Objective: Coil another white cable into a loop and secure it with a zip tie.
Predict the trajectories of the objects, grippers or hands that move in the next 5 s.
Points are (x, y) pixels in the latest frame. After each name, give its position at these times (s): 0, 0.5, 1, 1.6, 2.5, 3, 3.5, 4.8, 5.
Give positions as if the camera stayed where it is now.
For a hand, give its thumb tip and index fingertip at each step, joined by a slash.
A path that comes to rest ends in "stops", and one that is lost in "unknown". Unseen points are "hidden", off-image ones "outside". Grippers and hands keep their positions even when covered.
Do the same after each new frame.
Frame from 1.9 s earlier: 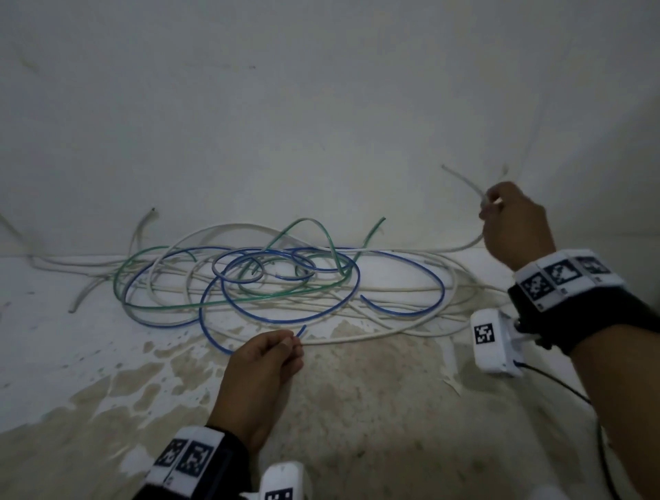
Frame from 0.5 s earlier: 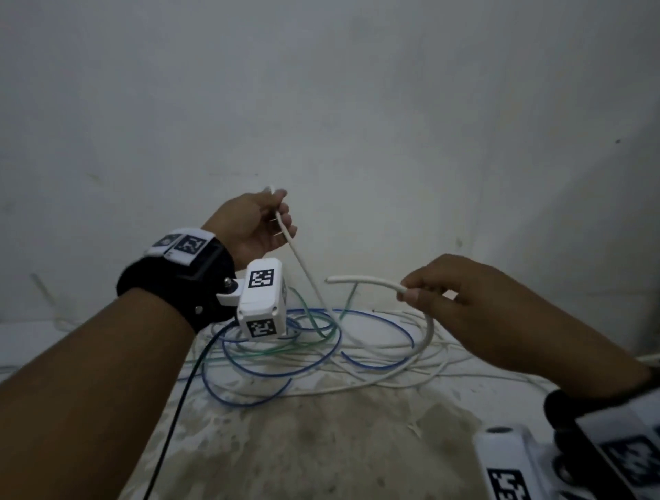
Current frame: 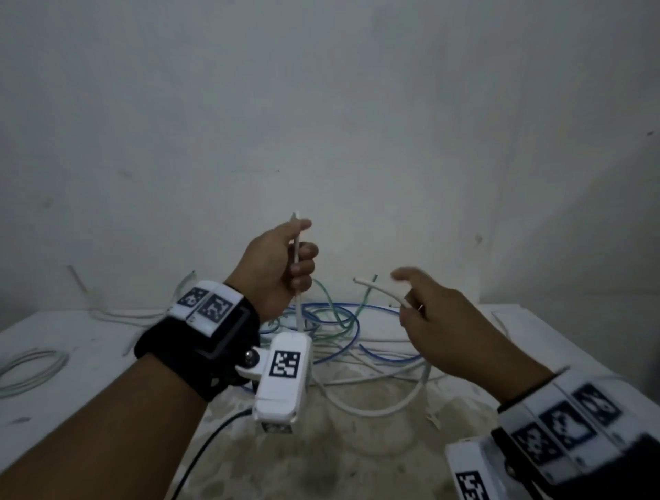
white cable: (328, 396) (328, 381) (330, 344) (314, 315) (394, 200) (389, 249) (352, 285) (348, 295) (349, 285)
left hand: (304, 225)/(312, 226) (315, 280)/(332, 276) (321, 287)/(331, 271) (313, 311)/(318, 307) (401, 131)/(418, 121) (385, 185)/(405, 180) (355, 252)/(366, 236) (351, 272)/(339, 273) (350, 256)/(332, 267)
right hand: (401, 303)/(379, 281) (403, 314)/(394, 317) (381, 324)/(387, 304) (358, 340)/(355, 358) (403, 221)/(385, 236) (412, 231)/(404, 245) (341, 293)/(344, 318) (363, 314)/(339, 333) (369, 311)/(348, 335)

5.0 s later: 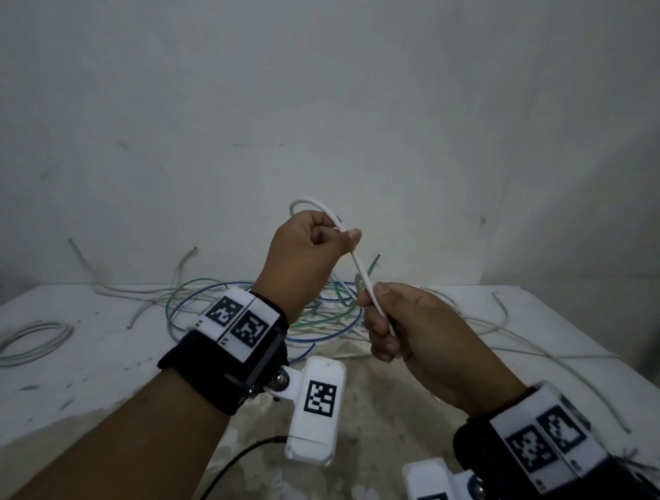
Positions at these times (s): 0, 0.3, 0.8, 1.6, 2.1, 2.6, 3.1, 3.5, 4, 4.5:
white cable: (356, 258) (382, 251) (477, 170) (390, 328) (370, 323) (399, 311) (367, 320) (348, 324) (344, 317) (351, 317)
left hand: (358, 228)/(339, 241) (359, 209)/(363, 219) (344, 230)/(349, 228) (378, 326)/(366, 323) (370, 291)/(345, 295) (368, 318)/(334, 336) (371, 325)/(349, 298) (358, 272)/(354, 283) (340, 252)/(332, 282) (329, 255)/(353, 283)
right hand: (376, 284)/(355, 306) (405, 247)/(388, 271) (562, 142)/(554, 150) (392, 255)/(383, 271) (374, 278)/(362, 301) (407, 257)/(392, 271) (366, 284)/(350, 308) (354, 271)/(353, 294) (362, 273)/(348, 281) (375, 267)/(356, 275)

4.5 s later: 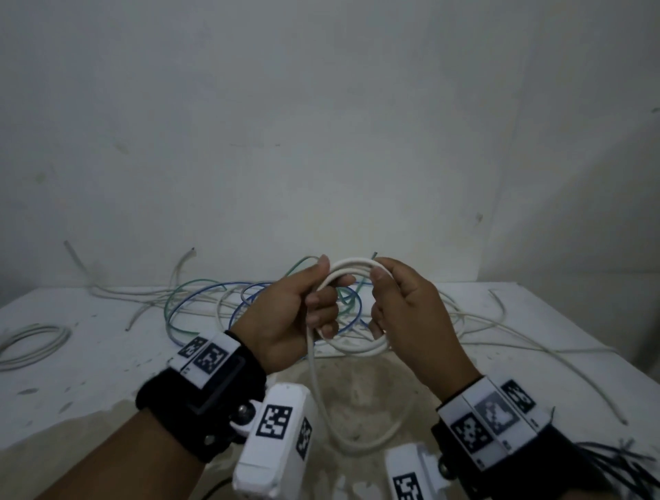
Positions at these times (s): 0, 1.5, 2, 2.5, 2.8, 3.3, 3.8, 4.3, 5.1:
white cable: (351, 314) (324, 338) (334, 359) (400, 398) (476, 432) (477, 429) (472, 432) (419, 380) (365, 370)
white zip tie: hidden hidden hidden hidden hidden hidden hidden (535, 376) (356, 345)
left hand: (328, 253)/(352, 280) (307, 288)/(324, 312) (305, 283)/(333, 321) (371, 331)/(385, 348) (463, 352)/(470, 385) (448, 368)/(445, 394) (435, 368)/(433, 396) (384, 342)/(395, 351) (346, 340)/(364, 340)
right hand: (374, 264)/(356, 273) (357, 309)/(344, 305) (354, 323)/(343, 342) (405, 357)/(387, 357) (482, 365)/(478, 371) outside outside (529, 357)/(522, 371) (364, 354)/(350, 361)

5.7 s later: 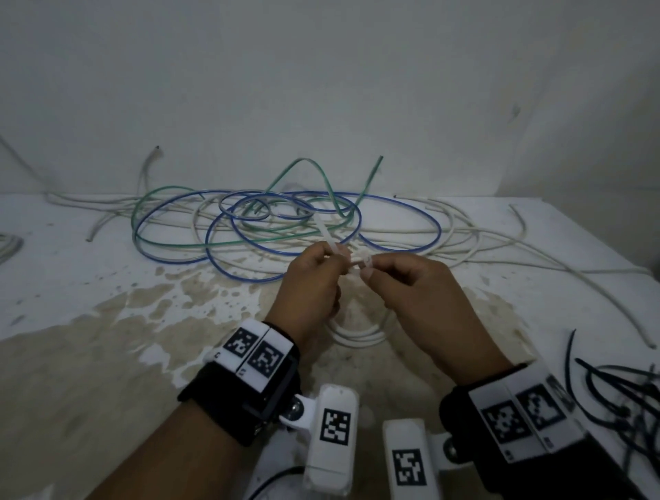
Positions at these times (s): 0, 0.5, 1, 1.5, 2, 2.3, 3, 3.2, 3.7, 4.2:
white cable: (358, 307) (364, 318) (368, 320) (370, 320) (374, 319) (375, 318) (377, 317) (380, 311) (381, 306) (384, 312)
white zip tie: (345, 256) (377, 261) (383, 264) (383, 260) (388, 265) (381, 257) (386, 259) (397, 256) (397, 253) (397, 261)
left hand: (344, 258)/(348, 258) (357, 254)/(367, 231) (365, 255)/(375, 246) (365, 260)/(379, 252) (373, 263)/(391, 252) (375, 258)/(384, 249) (382, 257)/(391, 281) (385, 261)/(401, 270) (383, 262)/(401, 265) (383, 256)/(392, 260)
right hand: (361, 267)/(355, 264) (386, 254)/(386, 233) (397, 242)/(393, 230) (390, 249)/(385, 238) (391, 248)/(386, 250) (389, 245)/(392, 241) (390, 249)/(391, 248) (385, 259)/(383, 262) (386, 256)/(380, 261) (401, 247)/(401, 253)

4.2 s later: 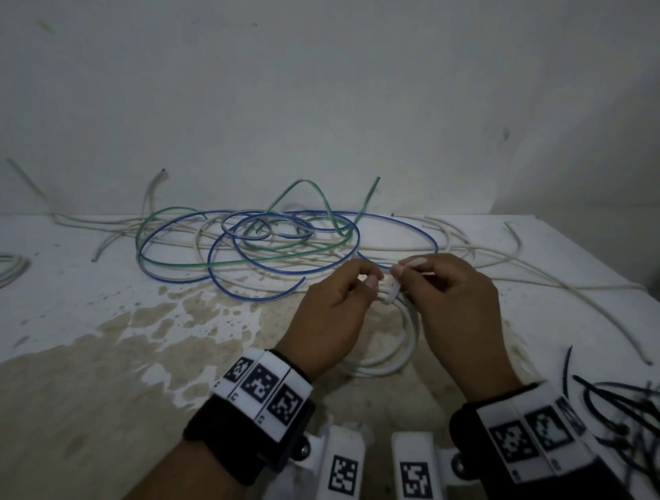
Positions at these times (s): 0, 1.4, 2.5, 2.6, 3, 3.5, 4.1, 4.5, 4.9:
white cable: (382, 330) (384, 353) (382, 353) (384, 354) (357, 342) (236, 357) (30, 319) outside outside
white zip tie: (393, 280) (389, 277) (390, 273) (392, 270) (356, 282) (200, 266) outside outside outside
left hand: (380, 276)/(389, 279) (384, 292)/(387, 285) (379, 290)/(386, 284) (379, 292)/(387, 289) (353, 274)/(357, 285) (198, 281)/(215, 301) outside outside outside
right hand: (397, 267)/(397, 272) (386, 282)/(375, 285) (391, 277)/(382, 276) (392, 274)/(384, 275) (363, 288)/(354, 283) (212, 297)/(219, 309) (32, 307)/(33, 321) outside outside

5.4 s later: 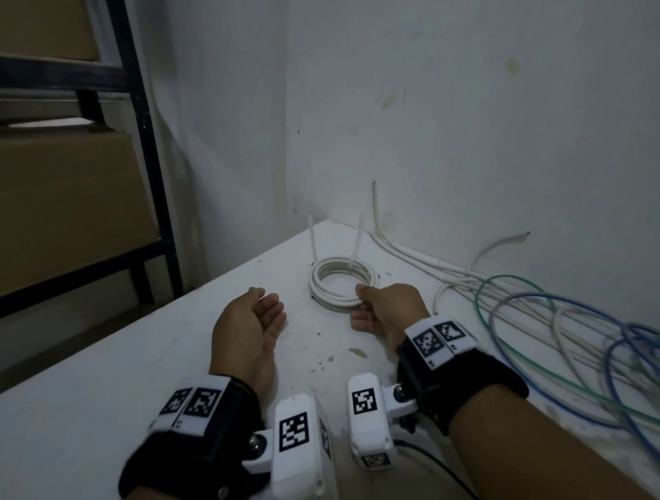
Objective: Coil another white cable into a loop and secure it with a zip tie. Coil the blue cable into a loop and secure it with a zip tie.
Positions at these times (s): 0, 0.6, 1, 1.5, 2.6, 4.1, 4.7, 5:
blue cable: (633, 376) (633, 376) (633, 376) (633, 376) outside outside outside outside
left hand: (261, 290)/(272, 291) (282, 292)/(293, 287) (573, 378)/(608, 381) outside outside unknown
right hand: (353, 287)/(358, 302) (476, 360)/(481, 389) outside outside unknown

